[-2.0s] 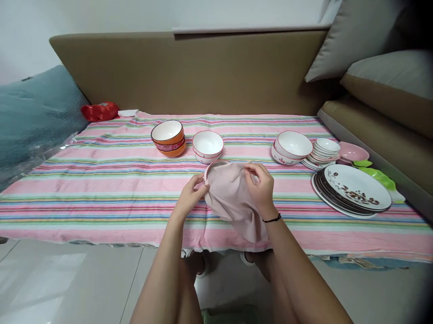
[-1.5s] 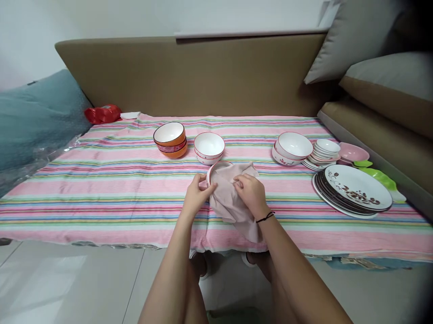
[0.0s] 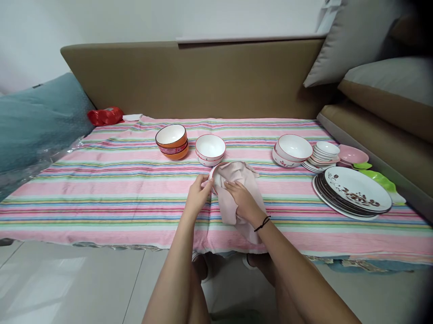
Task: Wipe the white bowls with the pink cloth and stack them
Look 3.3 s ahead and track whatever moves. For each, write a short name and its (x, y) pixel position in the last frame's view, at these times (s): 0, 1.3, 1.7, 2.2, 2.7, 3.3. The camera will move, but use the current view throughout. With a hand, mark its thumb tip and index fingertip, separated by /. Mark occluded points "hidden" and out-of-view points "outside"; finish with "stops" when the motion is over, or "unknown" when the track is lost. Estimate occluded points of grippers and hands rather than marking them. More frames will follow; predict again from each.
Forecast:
white bowl with pink rim: (219, 176) (223, 177) (222, 177) (223, 177) (227, 179) (232, 180)
pink cloth: (236, 197) (235, 204) (235, 205) (235, 205) (234, 207) (239, 209)
left hand: (213, 180)/(212, 181) (225, 186)/(218, 171) (216, 188)/(213, 173) (216, 190)/(215, 172) (213, 174)/(216, 166) (203, 182)/(210, 177)
right hand: (232, 203)/(218, 189) (222, 191)/(216, 186) (223, 190)/(217, 186) (223, 191)/(219, 184) (215, 205)/(211, 192) (236, 198)/(239, 202)

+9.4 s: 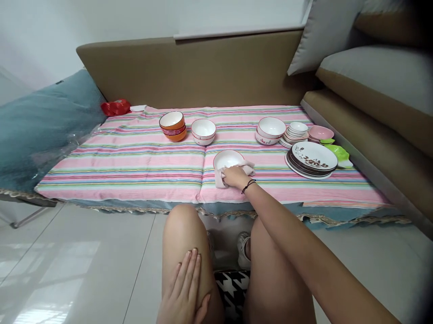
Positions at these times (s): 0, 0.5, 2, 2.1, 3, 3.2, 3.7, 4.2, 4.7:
left hand: (203, 286)/(203, 259) (225, 250)/(223, 247) (222, 165)/(219, 161) (223, 164)/(220, 161) unknown
right hand: (227, 178)/(225, 177) (226, 179)/(225, 178) (230, 183)/(226, 177) (229, 182)/(224, 179) (229, 186)/(222, 179) (228, 185)/(224, 179) (228, 186)/(224, 173) (228, 186)/(225, 177) (224, 191)/(220, 177)

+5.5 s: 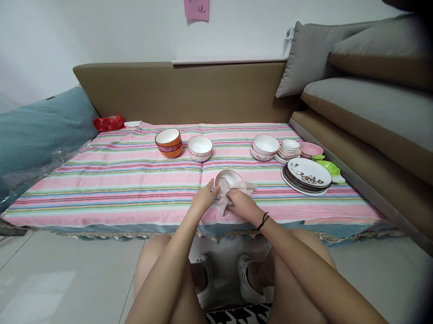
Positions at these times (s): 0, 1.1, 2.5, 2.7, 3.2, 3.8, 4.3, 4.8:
left hand: (219, 187)/(213, 179) (221, 193)/(214, 178) (221, 198)/(215, 179) (221, 198)/(215, 179) (221, 199)/(215, 179) (221, 199)/(215, 180) (220, 194)/(213, 179) (230, 200)/(211, 180)
right hand: (227, 207)/(223, 200) (241, 186)/(236, 180) (246, 174)/(243, 170) (241, 176)/(238, 175) (244, 175)/(238, 175) (239, 172)/(235, 169) (230, 197)/(226, 199) (228, 200)/(223, 192)

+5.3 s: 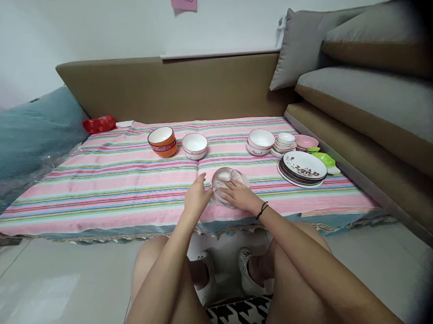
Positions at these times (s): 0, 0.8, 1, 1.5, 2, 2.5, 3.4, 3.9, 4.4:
pink cloth: (231, 188) (231, 188) (231, 187) (230, 187) (224, 178) (224, 192) stops
left hand: (211, 188)/(206, 174) (213, 187)/(212, 178) (215, 190)/(212, 177) (212, 185)/(208, 174) (214, 178)/(210, 174) (214, 180)/(211, 189) stops
right hand: (222, 196)/(218, 189) (223, 196)/(218, 192) (229, 208)/(219, 193) (226, 199)/(222, 198) (224, 185)/(225, 187) (228, 199)/(220, 190) (211, 211)/(205, 191) (218, 205)/(215, 195) (222, 211)/(218, 191)

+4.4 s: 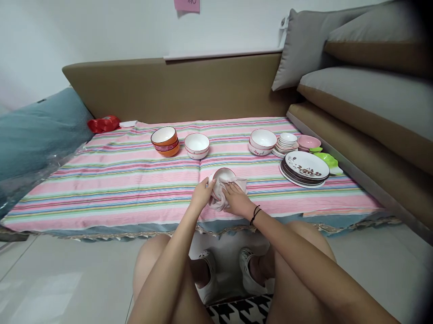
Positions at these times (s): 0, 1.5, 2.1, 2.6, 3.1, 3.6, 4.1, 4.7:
left hand: (216, 179)/(212, 187) (214, 182)/(212, 173) (218, 181)/(208, 170) (216, 184)/(215, 172) stops
right hand: (224, 210)/(220, 191) (215, 204)/(212, 190) (226, 193)/(223, 194) (225, 204)/(223, 189) (223, 198)/(221, 198) (216, 210)/(213, 193) (221, 213)/(217, 193) (225, 210)/(219, 194)

